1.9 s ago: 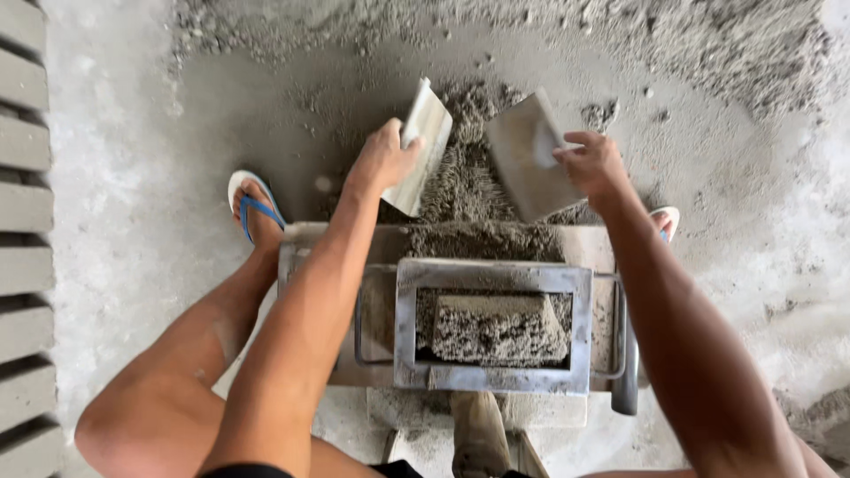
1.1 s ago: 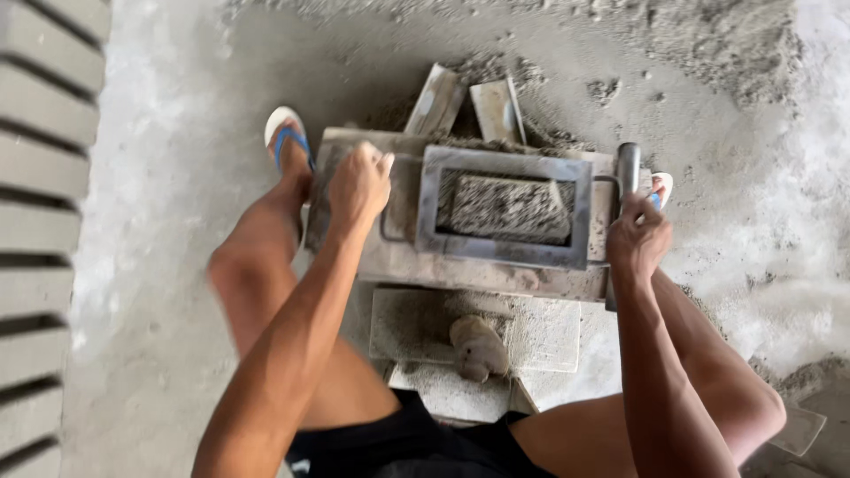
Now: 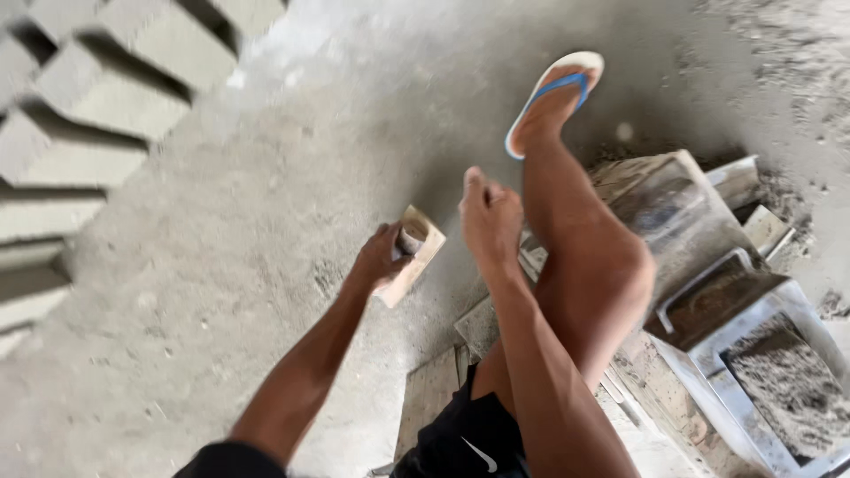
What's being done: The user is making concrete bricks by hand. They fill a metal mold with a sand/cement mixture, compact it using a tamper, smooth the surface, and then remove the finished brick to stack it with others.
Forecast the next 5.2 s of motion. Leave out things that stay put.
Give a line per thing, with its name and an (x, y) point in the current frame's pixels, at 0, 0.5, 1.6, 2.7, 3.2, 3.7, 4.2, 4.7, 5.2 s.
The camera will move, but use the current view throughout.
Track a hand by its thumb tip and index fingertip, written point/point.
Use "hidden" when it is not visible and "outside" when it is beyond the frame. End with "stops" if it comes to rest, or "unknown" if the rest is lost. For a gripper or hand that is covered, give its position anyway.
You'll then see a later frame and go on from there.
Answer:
wooden tamper block: (409, 255) outside outside outside outside outside outside outside (502, 212)
left hand: (415, 268)/(406, 238) outside outside (758, 417)/(843, 369) (759, 417)/(847, 370) (773, 423)/(845, 365) outside outside (489, 226)/(496, 181)
right hand: (479, 188)/(469, 223) outside outside outside outside outside outside outside (524, 228)/(537, 185)

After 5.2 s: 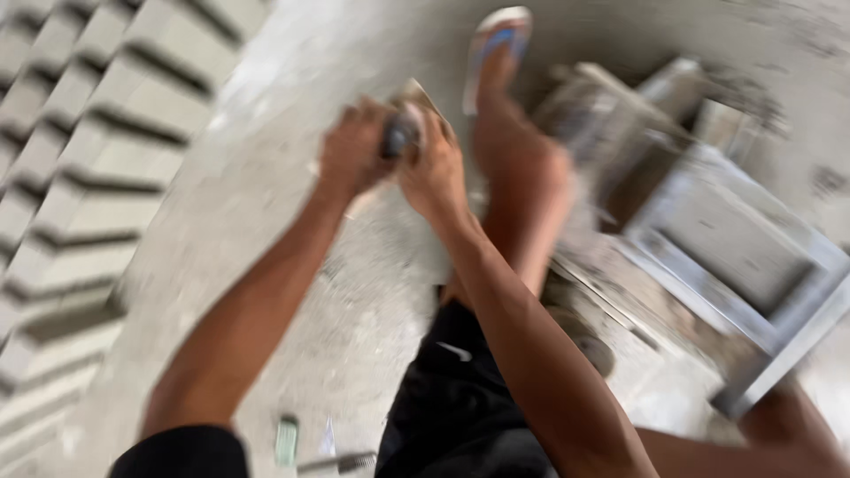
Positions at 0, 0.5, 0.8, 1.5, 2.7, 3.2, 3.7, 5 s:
wooden tamper block: (393, 141) (357, 248) hidden hidden hidden hidden hidden hidden
left hand: (404, 164)/(395, 125) (406, 187)/(382, 156) (669, 174)/(680, 126) outside outside outside outside (665, 140)/(686, 113)
right hand: (414, 147)/(412, 111) (427, 145)/(419, 117) (754, 292)/(785, 277) outside outside outside outside (818, 278)/(842, 270)

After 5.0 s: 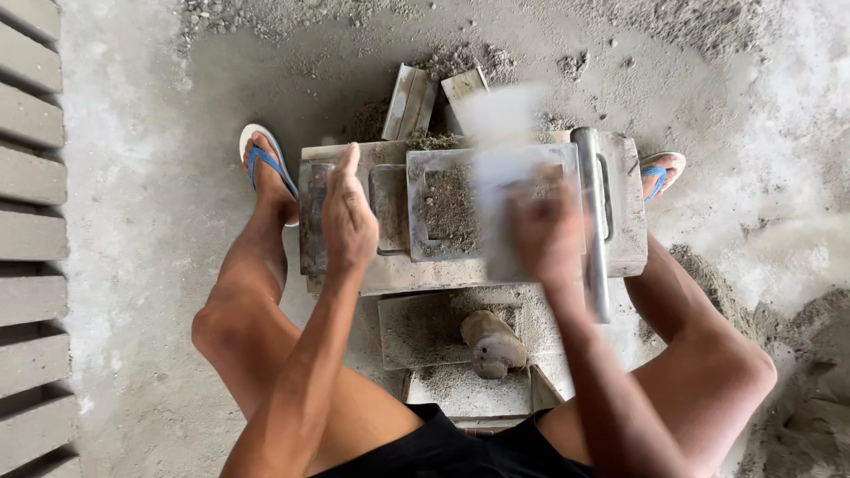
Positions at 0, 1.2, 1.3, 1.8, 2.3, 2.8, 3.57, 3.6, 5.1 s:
flat steel trowel: (511, 182) (603, 185) (567, 195) (423, 214) (598, 173) (607, 141) (551, 159) (559, 152) outside
left hand: (352, 189)/(358, 154) (440, 187)/(442, 155) (434, 191)/(437, 156) (343, 198)/(346, 162) (445, 187)/(443, 154) (447, 183)/(444, 151) (438, 193)/(432, 158) (437, 193)/(432, 158) outside
right hand: (539, 199)/(548, 182) (602, 192)/(625, 197) (566, 208)/(589, 212) (431, 225)/(462, 233) (597, 185)/(629, 199) (611, 163)/(645, 183) (556, 173)/(571, 162) (551, 170)/(568, 157) outside

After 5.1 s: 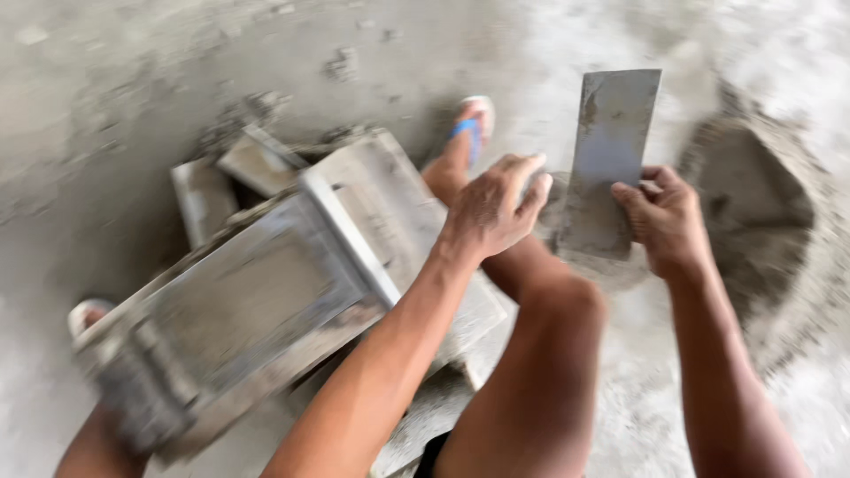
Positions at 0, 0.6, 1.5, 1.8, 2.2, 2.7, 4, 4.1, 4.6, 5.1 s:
steel pipe: (352, 239) (352, 239) (352, 239) (352, 239) (356, 265) (353, 268) (248, 367) (234, 371) (227, 335) (259, 373)
flat steel trowel: (608, 165) (599, 234) (590, 221) stops
dark metal press plate with handle: (143, 392) (143, 392) (143, 392) (124, 402) (259, 298) (270, 294) (252, 296) (257, 313) (248, 294) (254, 308)
left hand: (540, 189)/(539, 168) (534, 183)/(535, 177) (115, 390)/(80, 430) (90, 402)/(58, 430) (239, 339)/(208, 312) (275, 321)/(244, 296) (228, 383)/(168, 330) stops
right hand: (618, 194)/(625, 183) (621, 221)/(622, 219) (140, 405)/(128, 392) (321, 292)/(325, 269) (352, 276)/(371, 265) (346, 273)/(354, 255) (186, 374)/(224, 379) (140, 377)/(196, 381) (190, 371)/(237, 374) (208, 367)/(249, 385)

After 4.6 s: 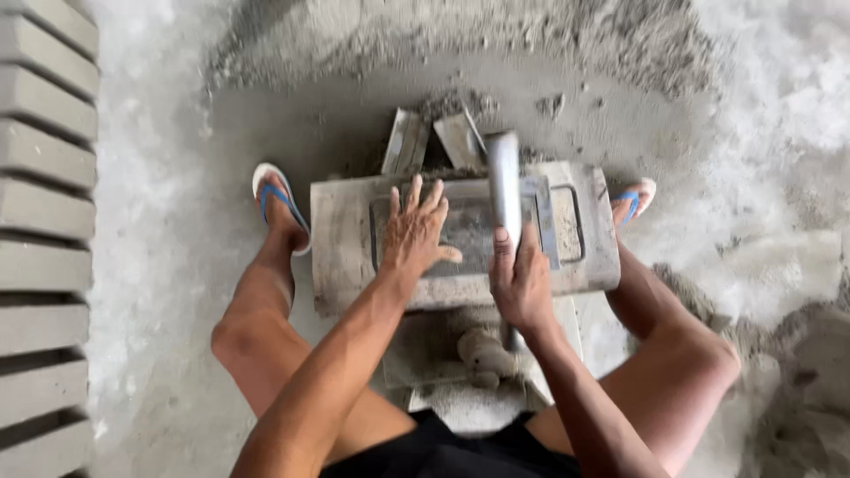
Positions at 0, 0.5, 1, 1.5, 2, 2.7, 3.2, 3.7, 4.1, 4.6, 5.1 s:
metal brick mold with handles: (478, 227) (478, 227) (478, 227) (478, 227) (476, 243) (494, 289) (512, 372) (487, 351) (505, 354) stops
steel pipe: (509, 239) (505, 277) (512, 264) (520, 272) (590, 234) stops
dark metal press plate with handle: (471, 228) (471, 240) (476, 242) (475, 230) (477, 245) (492, 295) (512, 387) (508, 416) (513, 391) (513, 387) (311, 258)
concrete brick: hidden hidden hidden hidden hidden hidden (507, 337) (514, 380) stops
left hand: (464, 273)/(446, 217) (464, 274)/(445, 219) (466, 278)/(449, 223) (463, 259)/(440, 212) (376, 212)/(381, 231) (411, 228)/(409, 237) (410, 343)/(415, 363) (412, 348)/(410, 351) (548, 406)/(522, 374) (550, 409)/(533, 383) (327, 245)/(293, 249)
right hand: (497, 244)/(500, 268) (494, 250)/(493, 281) (500, 248)/(493, 273) (516, 254)/(505, 285) (590, 226)/(604, 244) (594, 282)/(587, 283) (617, 327)/(613, 352) (569, 337)/(565, 345) (598, 399)/(594, 371) (600, 410)/(596, 379) (381, 337)/(366, 325)

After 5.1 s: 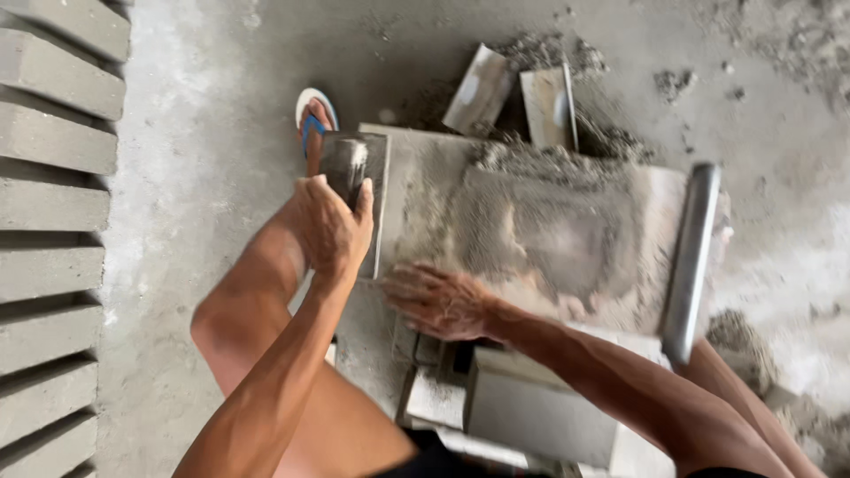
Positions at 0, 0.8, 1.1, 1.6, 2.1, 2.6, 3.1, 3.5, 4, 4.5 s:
dark metal press plate with handle: (348, 199) (381, 203) (391, 204) (391, 204) hidden hidden hidden hidden hidden hidden
concrete brick: (542, 412) (542, 412) (542, 412) (555, 375) hidden hidden hidden hidden hidden hidden
left hand: (372, 196)/(330, 191) (422, 237)/(385, 228) (450, 346)/(464, 357) (463, 322)/(491, 335) unknown
right hand: (409, 324)/(395, 303) (698, 388)/(692, 363) (670, 418)/(644, 416) (634, 380)/(607, 375) unknown

